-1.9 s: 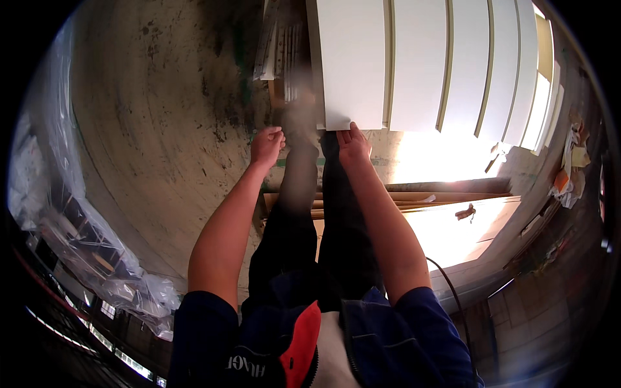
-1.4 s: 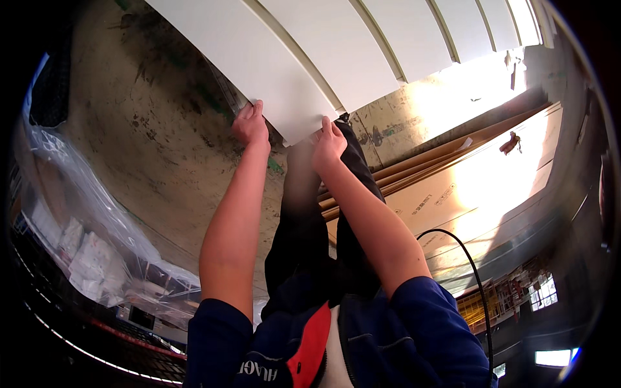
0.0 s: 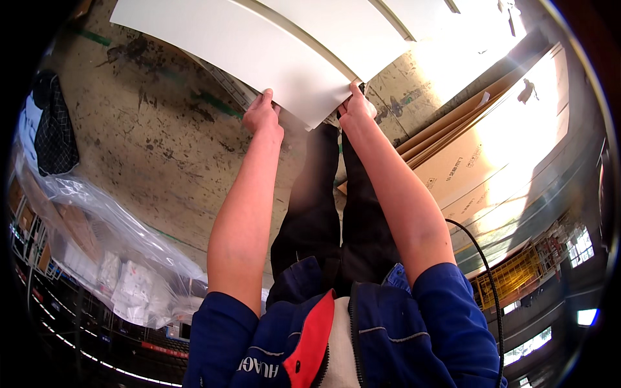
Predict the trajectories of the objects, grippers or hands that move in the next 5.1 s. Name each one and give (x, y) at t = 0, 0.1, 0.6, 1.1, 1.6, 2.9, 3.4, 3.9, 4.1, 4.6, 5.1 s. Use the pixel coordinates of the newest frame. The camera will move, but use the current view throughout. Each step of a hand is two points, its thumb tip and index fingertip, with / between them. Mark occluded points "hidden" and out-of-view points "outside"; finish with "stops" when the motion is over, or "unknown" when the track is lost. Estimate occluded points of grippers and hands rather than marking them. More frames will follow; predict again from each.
long white drawer: (238, 47) (238, 46) (237, 42) (263, 39) stops
long white drawer: (320, 21) (320, 21) (320, 21) (320, 21) outside outside outside outside stops
long white drawer: (417, 12) (417, 12) (417, 12) (417, 12) (417, 12) (417, 12) (417, 12) outside stops
left hand: (271, 91)/(267, 93) (271, 92)/(267, 94) (281, 98)/(277, 99) (252, 71)/(226, 72) outside outside outside outside outside outside outside
right hand: (353, 83)/(348, 89) (352, 84)/(347, 88) (334, 100)/(335, 97) (379, 72)/(375, 73) (371, 68)/(372, 65) (371, 70)/(372, 68) (375, 67)/(374, 66) (426, 30)/(423, 32) stops

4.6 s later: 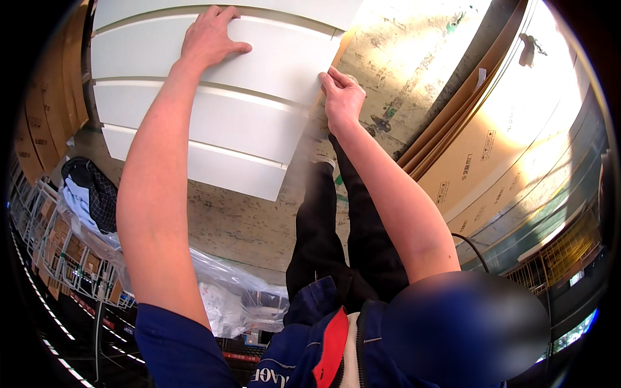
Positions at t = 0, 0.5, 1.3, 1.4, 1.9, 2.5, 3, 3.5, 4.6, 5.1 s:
long white drawer: (197, 165) (197, 165) (197, 165) (197, 165) (197, 165) (197, 165) (228, 177) (223, 173) (219, 182) (181, 161)
long white drawer: (213, 50) (211, 52) (243, 59) (236, 54) (241, 56) (201, 43) stops
left hand: (243, 44)/(235, 16) (247, 47)/(236, 14) (357, 204)/(356, 199) (363, 207)/(362, 200) (364, 171)/(364, 168) (297, 172)/(300, 173) (281, 187)/(278, 190) (280, 186)/(275, 186) (283, 190)/(282, 189) (330, 180)/(322, 176)
right hand: (322, 74)/(327, 68) (321, 76)/(327, 71) (341, 62)/(349, 54) (342, 60)/(350, 53) (336, 63)/(337, 61) (319, 127)/(326, 122) (303, 158)/(306, 151) (303, 144)/(302, 148) (304, 150)/(303, 154) (348, 149)/(352, 150)

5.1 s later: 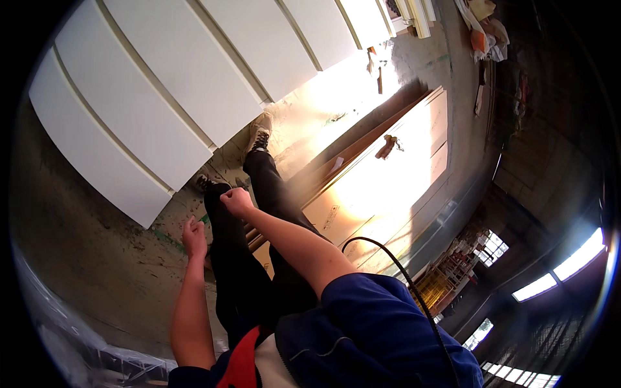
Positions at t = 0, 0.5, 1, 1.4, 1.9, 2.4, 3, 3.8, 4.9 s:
left hand: (197, 224)/(188, 220) (236, 221)/(231, 214) (230, 213)/(225, 207) (237, 210)/(231, 204) (241, 208)/(235, 203) (242, 188)/(236, 184) (200, 148)/(195, 145) (225, 145)/(217, 146) (221, 146)/(216, 145)
right hand: (220, 198)/(222, 200) (239, 189)/(238, 189) (244, 173)/(242, 175) (249, 169)/(246, 170) (252, 168)/(248, 170) (277, 116)/(271, 121) (270, 103)/(271, 96) (233, 116)/(221, 80) (232, 105)/(231, 66)

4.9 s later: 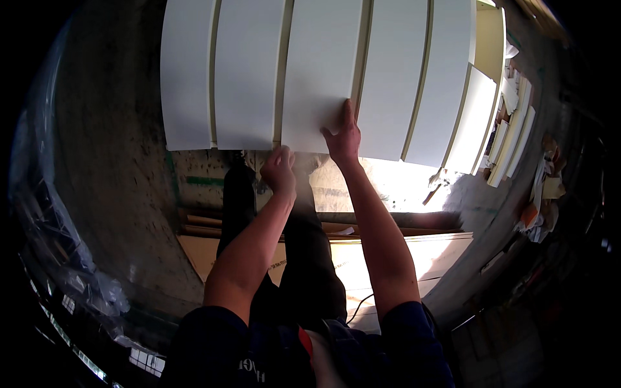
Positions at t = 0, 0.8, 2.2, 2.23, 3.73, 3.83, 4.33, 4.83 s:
long white drawer: (323, 58) (324, 58) (376, 105) (377, 106) (344, 16) stops
long white drawer: (444, 78) (444, 78) (444, 78) (444, 78) (444, 78) (444, 78) (444, 78) (466, 80)
left hand: (287, 149)/(283, 144) (337, 131)/(333, 121) (394, 100)/(418, 88) (394, 100)/(418, 89) (267, 217)/(265, 210) (274, 215)/(273, 210) (366, 191)/(364, 184) (426, 133)/(434, 114)
right hand: (324, 128)/(350, 100) (382, 161)/(396, 159) (376, 154)/(372, 152) (376, 154)/(372, 152) (384, 153)/(380, 150) (381, 154)/(378, 151) (415, 164)/(409, 164) (425, 160)/(422, 158)

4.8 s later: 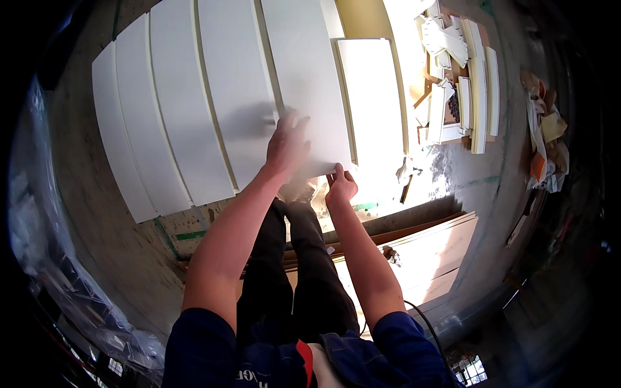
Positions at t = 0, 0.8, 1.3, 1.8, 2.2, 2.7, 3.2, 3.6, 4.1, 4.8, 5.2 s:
left hand: (307, 143)/(306, 119) (316, 117)/(339, 86) (318, 114)/(340, 86) (316, 113)/(338, 86) (317, 115)/(339, 86) (317, 111)/(338, 86) (300, 223)/(305, 204) (316, 225)/(318, 211) (368, 197)/(361, 192) (354, 164)/(356, 168) (353, 167)/(357, 170)
right hand: (339, 165)/(338, 164) (335, 169)/(334, 168) (334, 169)/(333, 167) (333, 169)/(332, 167) (333, 168)/(333, 167) (331, 169)/(330, 167) (333, 168)/(331, 168) (362, 167)/(361, 167) (384, 120)/(393, 97) (380, 119)/(393, 90) (378, 121)/(390, 91)

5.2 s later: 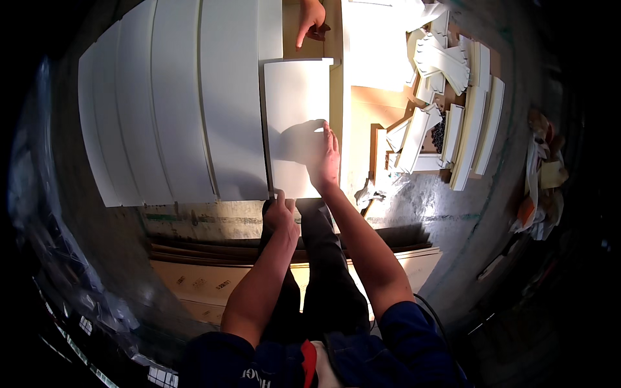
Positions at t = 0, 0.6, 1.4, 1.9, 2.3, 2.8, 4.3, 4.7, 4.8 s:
long white drawer: (231, 82) (231, 82) (231, 82) (239, 105) (231, 97) (228, 99) (222, 89) (228, 81) (228, 81)
left hand: (280, 194)/(285, 197) (279, 191)/(287, 200) (231, 196)/(227, 197) (232, 195)/(224, 194) (230, 195)/(222, 194) (231, 195)/(221, 194) (230, 195)/(221, 192) (241, 203)/(230, 199) (251, 220)/(245, 212)
right hand: (307, 153)/(327, 121) (306, 153)/(329, 119) (311, 161)/(328, 135) (263, 205)/(270, 195) (264, 201)/(269, 197) (266, 198)/(267, 195) (265, 198)/(267, 194) (281, 207)/(281, 206) (283, 211)/(283, 210)

